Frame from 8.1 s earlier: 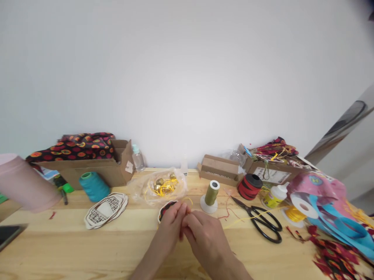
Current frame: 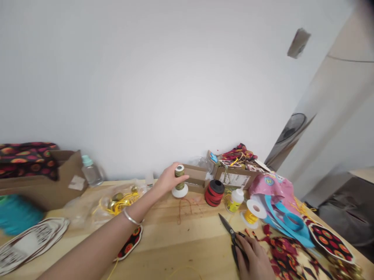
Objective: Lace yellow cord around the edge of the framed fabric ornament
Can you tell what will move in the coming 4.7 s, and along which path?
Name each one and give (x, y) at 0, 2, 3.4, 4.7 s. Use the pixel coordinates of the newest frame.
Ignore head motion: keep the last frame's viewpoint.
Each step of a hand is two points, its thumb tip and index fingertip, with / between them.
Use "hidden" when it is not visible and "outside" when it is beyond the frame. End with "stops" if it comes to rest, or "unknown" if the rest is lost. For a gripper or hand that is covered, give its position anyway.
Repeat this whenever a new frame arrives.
framed black patterned fabric ornament: (129, 241) (122, 250) (154, 227) (155, 234)
yellow cord: (113, 270) (113, 270) (150, 255) (152, 240)
black scissors: (235, 240) (243, 256) stops
olive green thread spool: (179, 180) (189, 197) stops
left hand: (188, 175)/(185, 170) (120, 236)/(125, 224) (153, 243)/(152, 247) (153, 239)/(158, 250)
right hand: (239, 246)/(235, 236) (143, 236)/(150, 211) (156, 246)/(160, 257) (151, 258)/(150, 259)

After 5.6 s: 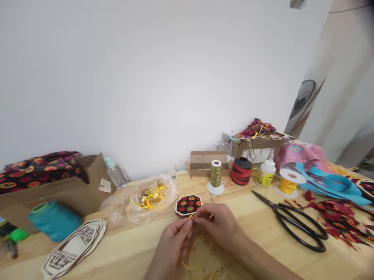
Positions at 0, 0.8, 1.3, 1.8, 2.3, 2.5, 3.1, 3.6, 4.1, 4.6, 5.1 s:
yellow cord: (196, 245) (199, 246) (206, 249) (209, 251) (209, 253) (223, 254) (203, 265) (200, 265) (215, 253) (214, 245) (193, 235)
left hand: (196, 219)/(195, 231) (194, 219)/(196, 225) (187, 213)/(186, 231) (189, 216)/(191, 223) (187, 216)/(188, 223) (185, 214)/(189, 218) (187, 216)/(189, 229) (184, 212)/(190, 225) (190, 218)/(190, 223) (191, 220)/(193, 221) (197, 225)/(199, 227)
right hand: (197, 218)/(196, 221) (197, 211)/(202, 219) (197, 222)/(201, 230) (200, 217)/(193, 219) (206, 214)/(197, 210) (212, 209)/(201, 208) (197, 236)/(184, 220) (199, 236)/(185, 236) (199, 205)/(193, 218) (193, 214)/(192, 217) (199, 234)/(189, 231)

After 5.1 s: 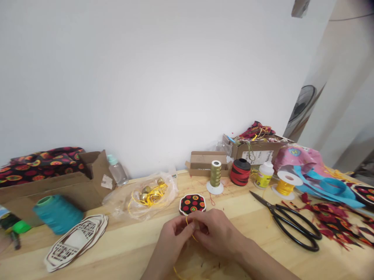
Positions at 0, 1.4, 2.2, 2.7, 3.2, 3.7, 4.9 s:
framed black patterned fabric ornament: (192, 205) (187, 205) (188, 205) (188, 206) (187, 213) (186, 213) (187, 208)
yellow cord: (192, 232) (177, 245) (188, 224) (196, 230) (230, 224) (214, 241) (208, 224)
left hand: (196, 221)/(198, 224) (193, 219)/(196, 222) (191, 218)/(186, 210) (194, 221)/(191, 211) (193, 222)/(189, 214) (190, 221)/(187, 214) (192, 225)/(195, 227)
right hand: (198, 230)/(188, 227) (195, 220)/(188, 218) (195, 217)/(193, 220) (194, 214)/(194, 222) (277, 184)/(273, 212) (213, 188)/(208, 187) (196, 207)/(200, 212)

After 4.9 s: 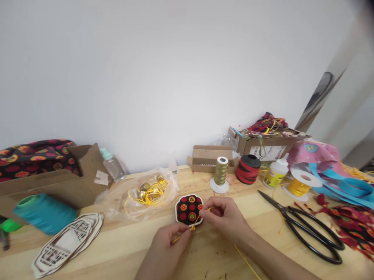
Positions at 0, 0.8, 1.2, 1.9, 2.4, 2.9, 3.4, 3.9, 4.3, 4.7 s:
framed black patterned fabric ornament: (189, 210) (189, 210) (189, 208) (190, 207) (189, 206) (187, 205) (184, 205) (186, 205) (187, 203) (190, 209)
yellow cord: (213, 229) (201, 222) (200, 220) (200, 214) (200, 215) (200, 213) (196, 215) (192, 216) (187, 217) (188, 225)
left hand: (194, 231)/(198, 231) (196, 226)/(198, 238) (193, 224)/(198, 226) (192, 223)/(199, 224) (194, 223)/(199, 221) (193, 221)/(197, 223) (186, 215)/(188, 222) (189, 218)/(188, 218) (191, 220)/(191, 217) (185, 226)/(187, 221)
right hand: (199, 211)/(204, 216) (199, 214)/(201, 218) (198, 220)/(200, 223) (197, 217)/(202, 229) (198, 218)/(206, 234) (196, 219)/(196, 228) (201, 207)/(204, 219) (198, 212)/(206, 229) (197, 213)/(198, 223) (196, 216)/(197, 225)

